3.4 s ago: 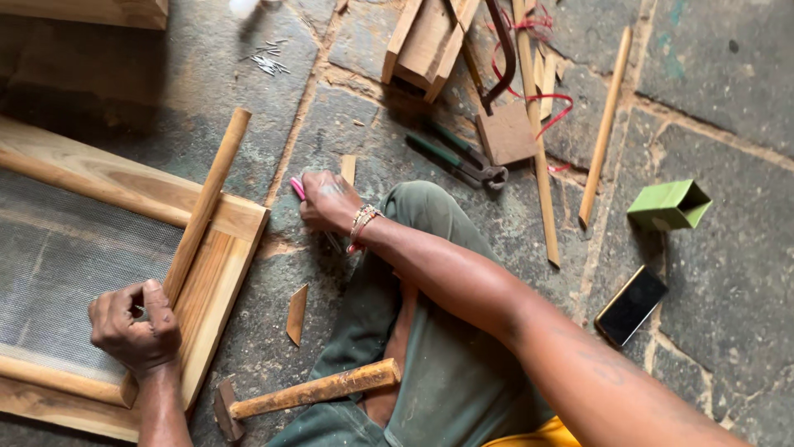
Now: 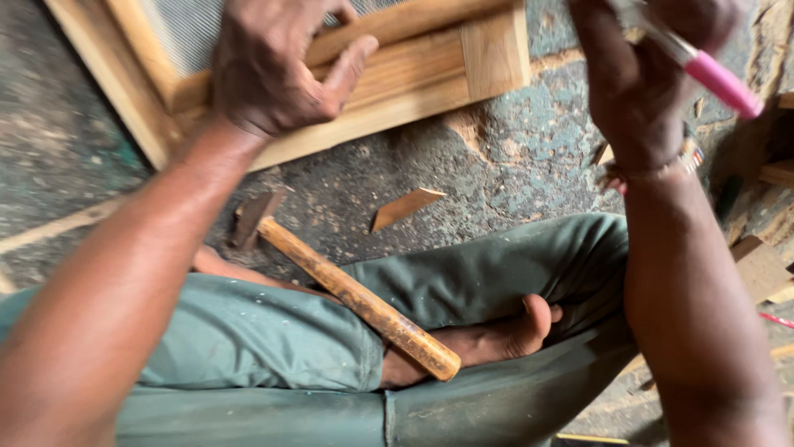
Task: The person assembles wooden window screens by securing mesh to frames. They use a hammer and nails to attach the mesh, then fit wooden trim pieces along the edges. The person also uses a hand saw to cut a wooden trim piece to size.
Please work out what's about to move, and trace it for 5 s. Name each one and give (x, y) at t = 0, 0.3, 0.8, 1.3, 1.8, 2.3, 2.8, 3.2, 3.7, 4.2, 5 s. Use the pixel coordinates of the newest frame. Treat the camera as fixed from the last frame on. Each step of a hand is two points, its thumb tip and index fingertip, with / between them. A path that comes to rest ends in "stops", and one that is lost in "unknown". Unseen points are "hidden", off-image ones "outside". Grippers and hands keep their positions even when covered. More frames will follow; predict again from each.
long wooden trim strip: (391, 25) (435, 3) outside outside (469, 292) (442, 377) (442, 372) (443, 371) (445, 374) (464, 311) outside
pen with pink cap: (676, 50) (606, 70) (581, 76) (581, 69) outside outside outside outside (654, 444) (641, 114) (641, 114)
left hand: (350, 48)/(331, 34) (371, 39)/(338, 14) (376, 27)/(350, 7) (388, 5)/outside (430, 373)/(447, 345) (416, 377)/(440, 358) (413, 376)/(443, 356) (407, 375)/(444, 356) (412, 380)/(445, 362) (408, 355)/(424, 325) (783, 104)/outside
right hand: (605, 23)/outside (598, 99)/(624, 110) outside outside (753, 164)/(742, 163) (510, 396)/(521, 402) (496, 386)/(503, 389) (495, 386)/(502, 390) (592, 371)/(582, 361) outside outside

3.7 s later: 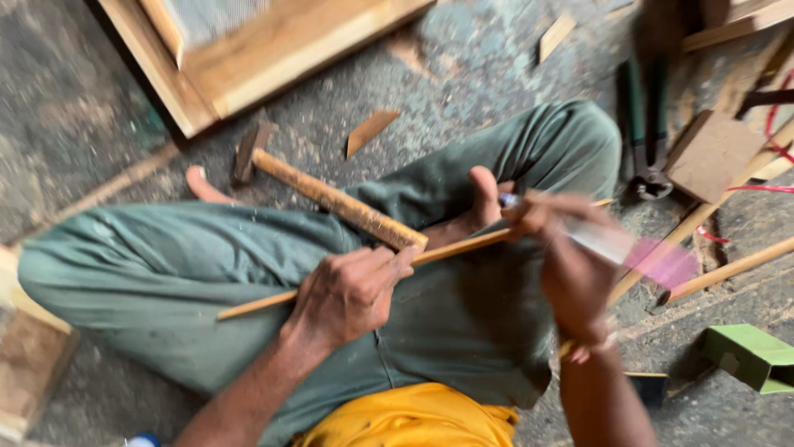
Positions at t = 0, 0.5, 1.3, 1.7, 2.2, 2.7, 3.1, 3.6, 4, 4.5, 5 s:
long wooden trim strip: (422, 258) (420, 181) outside outside outside outside outside outside outside outside outside
pen with pink cap: (595, 238) outside stops
hacksaw with dark red frame: (772, 94) (772, 94) outside outside outside outside outside outside outside outside outside
left hand: (395, 272)/(418, 243) (380, 231)/(381, 186) outside outside outside outside outside outside outside outside outside
right hand: (538, 205)/(528, 199) outside (787, 59)/(772, 60) (788, 66)/(774, 63) (737, 98)/(737, 88) (735, 123)/(731, 110) (737, 123)/(733, 110) (741, 122)/(734, 110) (741, 123)/(737, 110) (742, 122)/(737, 109) (784, 109)/outside

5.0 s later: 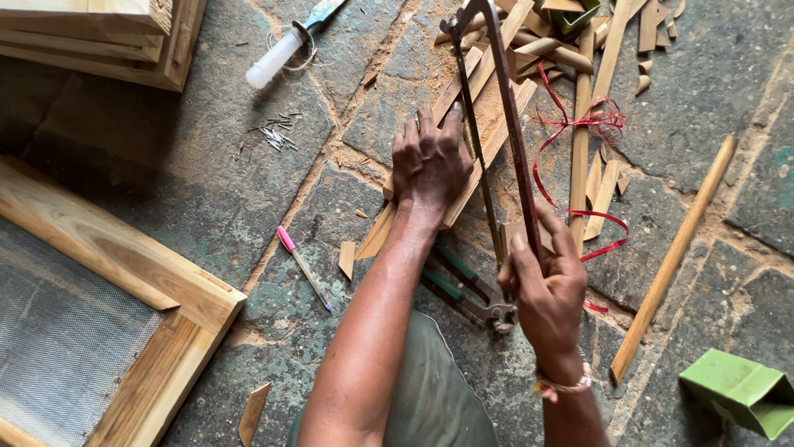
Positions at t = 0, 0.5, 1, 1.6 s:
right hand: (520, 241)/(527, 208) (531, 239)/(539, 205) (534, 238)/(542, 203) (522, 256)/(533, 227)

